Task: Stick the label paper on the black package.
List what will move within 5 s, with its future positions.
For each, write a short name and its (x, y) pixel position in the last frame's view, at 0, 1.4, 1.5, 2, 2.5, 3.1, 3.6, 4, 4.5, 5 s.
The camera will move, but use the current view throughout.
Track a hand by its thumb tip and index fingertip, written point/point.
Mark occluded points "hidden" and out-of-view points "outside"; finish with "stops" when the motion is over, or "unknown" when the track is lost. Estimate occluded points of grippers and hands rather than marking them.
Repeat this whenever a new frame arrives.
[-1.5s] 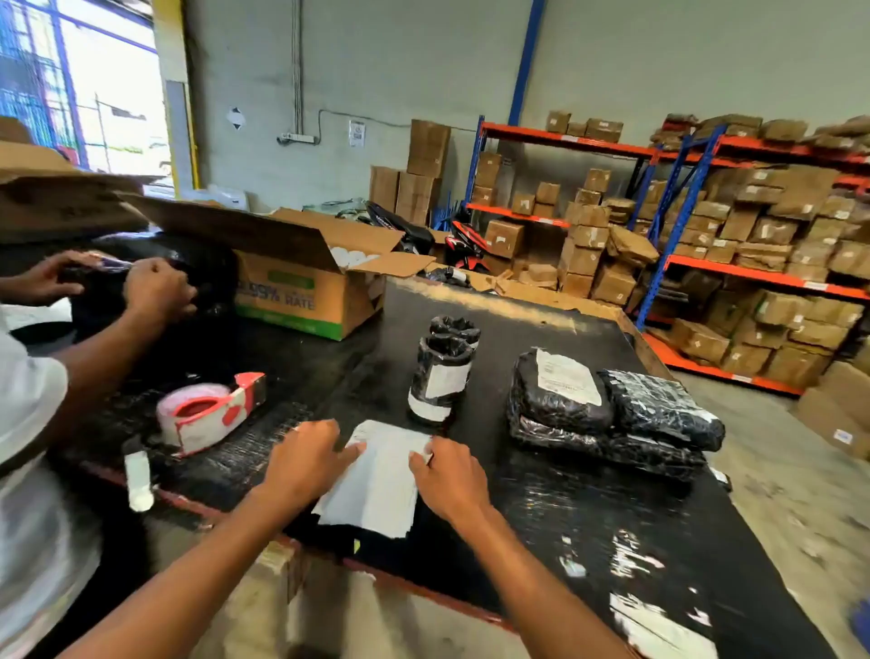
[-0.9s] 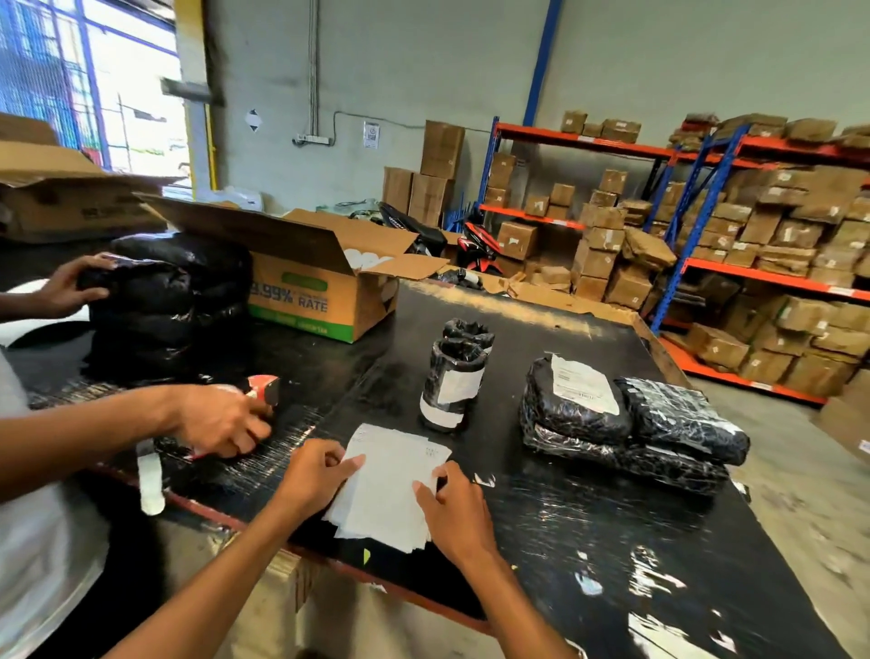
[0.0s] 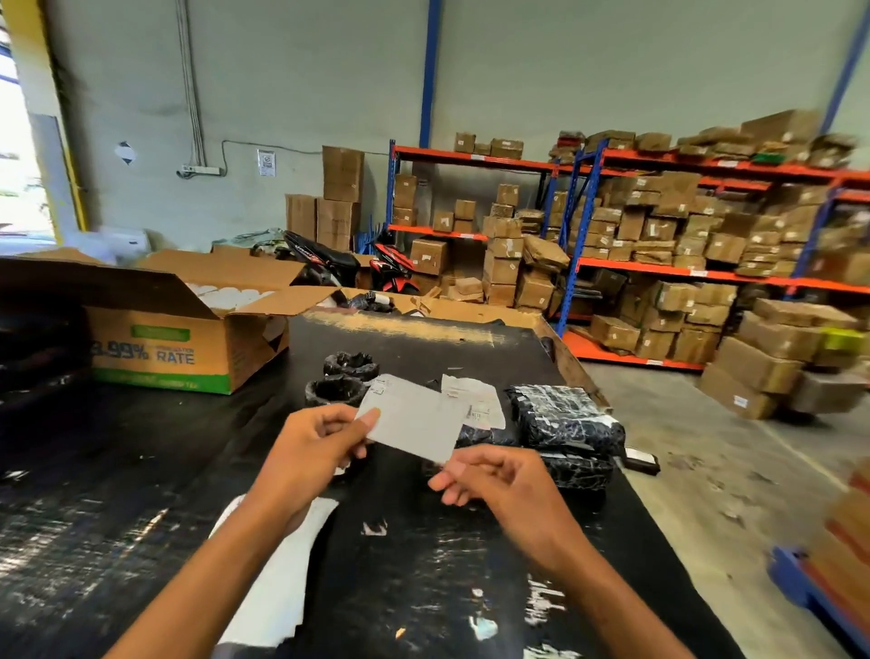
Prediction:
white shipping label: (412, 417) (343, 385) (330, 381) (333, 356) (389, 387) (466, 360) (477, 378) (476, 384) stops
white label backing paper: hidden (507, 353) (508, 342) (349, 596) (352, 553) stops
left hand: (379, 410)/(378, 437) (264, 386)/(273, 402) (245, 369)/(253, 378) (306, 357)/(312, 368) (385, 418)/(385, 403) (443, 356)/(443, 364) (448, 386)/(444, 388) (441, 398)/(442, 400) (461, 417)/(430, 393) (457, 414)/(430, 388)
right hand: (449, 464)/(435, 469) (562, 317)/(561, 320) (553, 332)/(550, 333) (371, 534)/(365, 549) (435, 430)/(415, 436) (487, 370)/(480, 364) (486, 405)/(494, 379) (486, 414)/(491, 388) (460, 400)/(451, 385) (461, 393)/(478, 382)

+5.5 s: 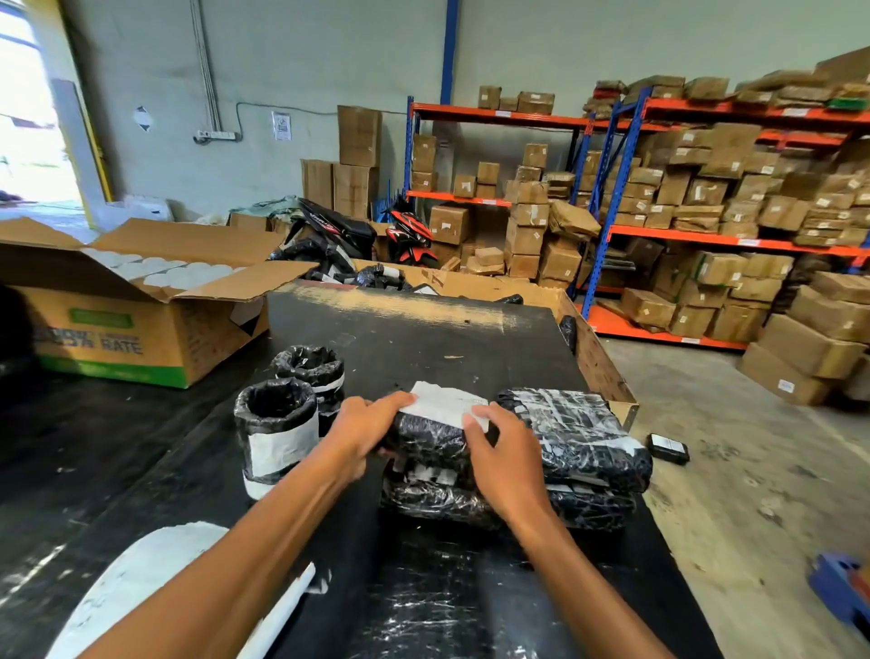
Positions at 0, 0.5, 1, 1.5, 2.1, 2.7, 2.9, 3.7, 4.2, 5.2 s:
white shipping label: (444, 405) (415, 545) (412, 645) stops
white shipping label: (130, 652) (130, 652) (130, 652) (133, 652) (120, 559) (111, 564) (148, 596) (197, 517) (113, 427) (491, 433)
black wrapped package: (439, 425) (384, 605) outside outside stops
white label backing paper: hidden hidden hidden hidden hidden hidden hidden (448, 451) (376, 524) hidden
left hand: (418, 394)/(406, 415) (343, 595)/(337, 591) outside (109, 618)/(66, 646) (56, 534)/(71, 545) (69, 513)/(89, 522) (123, 548)/(127, 533) (110, 521)/(121, 556) (6, 470)/(43, 484) (435, 507)/(441, 445)
right hand: (467, 415)/(471, 404) (409, 596)/(473, 514) outside/(454, 640) (176, 642)/outside (153, 600)/(143, 638) outside outside (435, 489)/(413, 519) (310, 537)/(272, 595) (537, 447)/(532, 445)

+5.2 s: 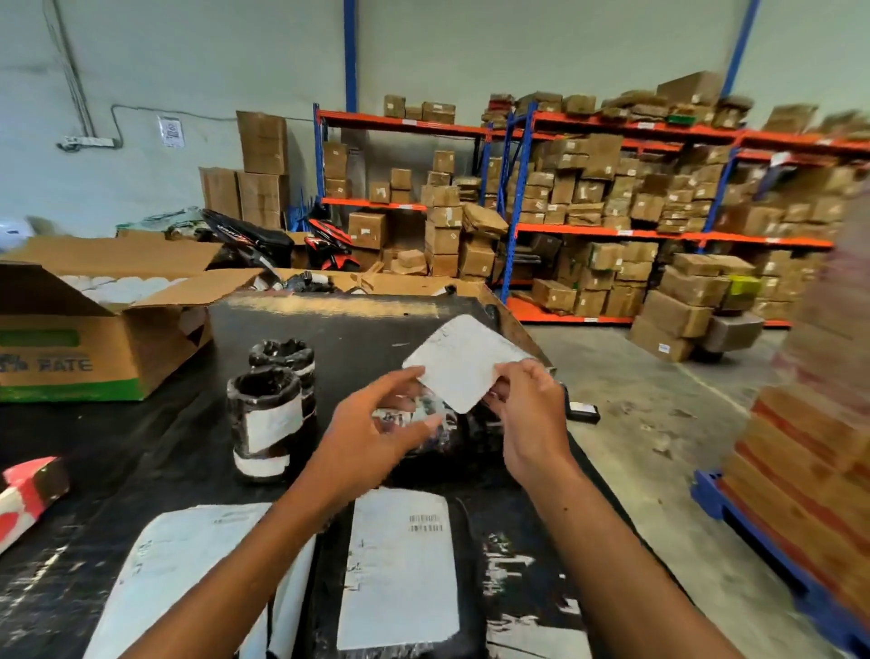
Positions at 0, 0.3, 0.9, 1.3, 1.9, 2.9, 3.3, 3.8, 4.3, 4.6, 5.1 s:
white shipping label: (464, 361) (506, 352) (509, 363) (509, 369) (498, 380) (544, 390) (567, 520) (563, 539) (550, 516) stops
black wrapped package: (512, 389) (512, 389) (512, 389) (512, 389) (512, 389) (556, 402) (589, 555) (584, 585) (550, 566) stops
left hand: (434, 412)/(430, 374) (491, 345)/(490, 353) (497, 366)/(485, 362) (498, 374)/(489, 366) (497, 378)/(465, 382) (524, 401)/(500, 418) (546, 542)/(503, 550) (473, 533)/(451, 495) (462, 488)/(450, 503) (254, 500)/(245, 495) (150, 545)/(104, 566)
right hand: (494, 367)/(491, 366) (537, 345)/(533, 350) (523, 359)/(534, 357) (522, 366)/(531, 358) (479, 360)/(473, 349) (581, 397)/(574, 369) (615, 534)/(598, 491) (616, 559)/(602, 511) (548, 494)/(543, 465) (304, 493)/(304, 500) (229, 547)/(238, 537)

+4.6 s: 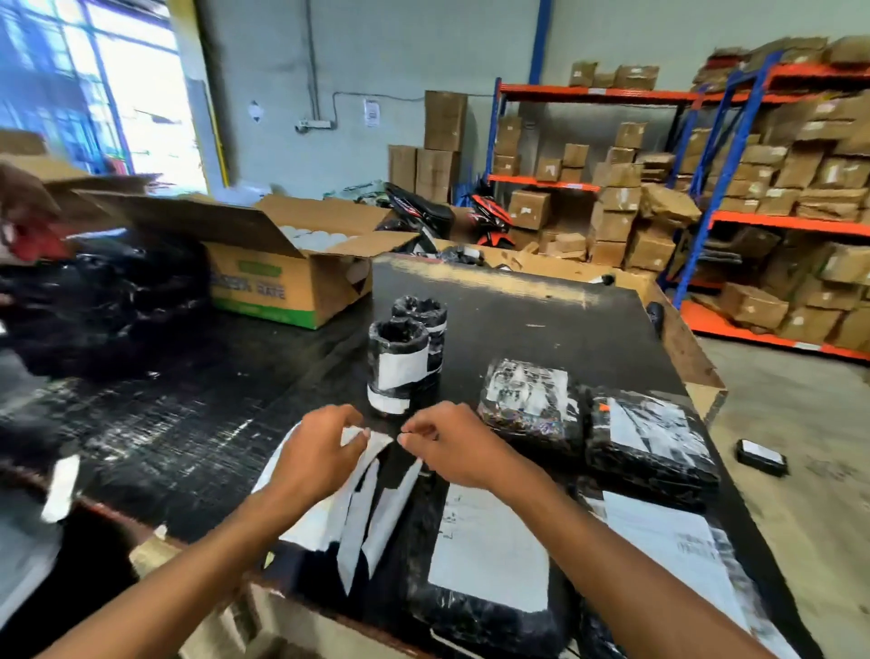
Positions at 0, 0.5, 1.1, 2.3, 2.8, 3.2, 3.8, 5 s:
white shipping label: (319, 496) (301, 484) (341, 391) (409, 441) (362, 380) (357, 353) (471, 366) (526, 397)
white label backing paper: hidden hidden hidden hidden (529, 335) (387, 470) (407, 497) (407, 497)
left hand: (365, 429)/(360, 423) (290, 439)/(260, 444) (294, 376)/(295, 399) (334, 348)/(340, 382) (266, 404)/(271, 406) (251, 357)/(272, 367) (422, 392)/(426, 373) (509, 381)/(499, 376)
right hand: (403, 435)/(403, 442) (340, 460)/(349, 456) (341, 408)/(343, 415) (363, 383)/(352, 399) (568, 280)/(565, 289) (395, 424)/(388, 445) (474, 365)/(472, 374) (547, 380)/(553, 374)

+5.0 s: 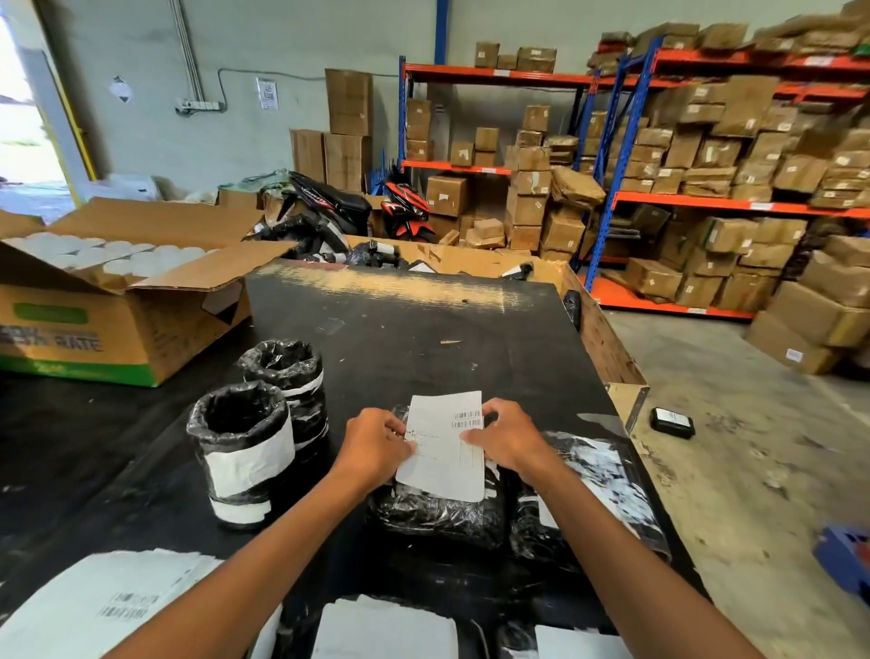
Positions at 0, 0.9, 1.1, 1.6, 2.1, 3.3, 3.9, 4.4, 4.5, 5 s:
white shipping label: (444, 444) (434, 457) (441, 451) (449, 445) (441, 450) outside stops
white shipping label: (109, 601) (109, 601) (109, 601) (109, 601) (109, 601) (109, 601) outside (10, 629) outside outside
black wrapped package: (442, 489) (442, 489) (442, 489) (442, 466) (437, 481) outside stops
left hand: (415, 443)/(403, 435) (417, 462)/(381, 433) (420, 461)/(374, 468) (425, 464)/(402, 490) (401, 476)/(405, 481) outside outside outside outside outside
right hand: (463, 435)/(469, 424) (417, 414)/(424, 395) (444, 427)/(471, 404) (466, 512)/(445, 470) (500, 471)/(504, 430) outside outside outside outside outside

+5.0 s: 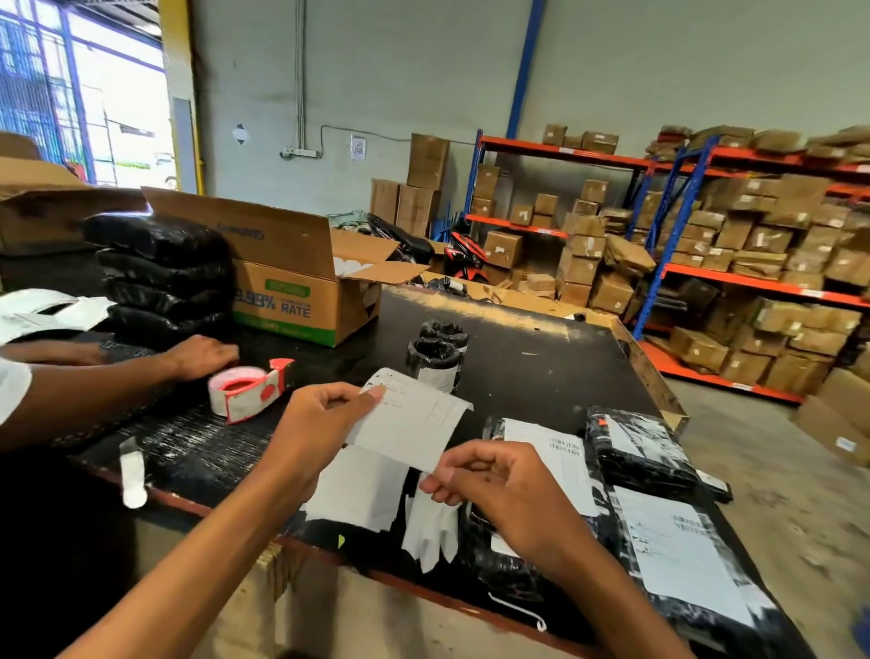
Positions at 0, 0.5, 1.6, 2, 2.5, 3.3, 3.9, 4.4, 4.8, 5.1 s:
white shipping label: (406, 420) (399, 418) (337, 428) (355, 440) (375, 373) (602, 337) (643, 416) (637, 436) (631, 439) (626, 445)
white label backing paper: hidden hidden (464, 354) (604, 246) (435, 500) hidden hidden hidden hidden hidden
left hand: (382, 384)/(386, 406) (374, 385)/(374, 414) (293, 425)/(282, 459) (286, 412)/(295, 440) (309, 381)/(323, 393) (557, 327)/(549, 326) (630, 414)/(624, 409) (624, 434)/(624, 424) (618, 443)/(593, 430) (619, 446)/(594, 439)
right hand: (439, 471)/(429, 476) (433, 466)/(420, 474) (520, 311)/(517, 309) (558, 263)/(550, 263) (434, 455)/(445, 468) (626, 338)/(632, 322) (666, 423)/(670, 408) (656, 443)/(661, 426) (644, 421)/(634, 407) (623, 410)/(628, 403)

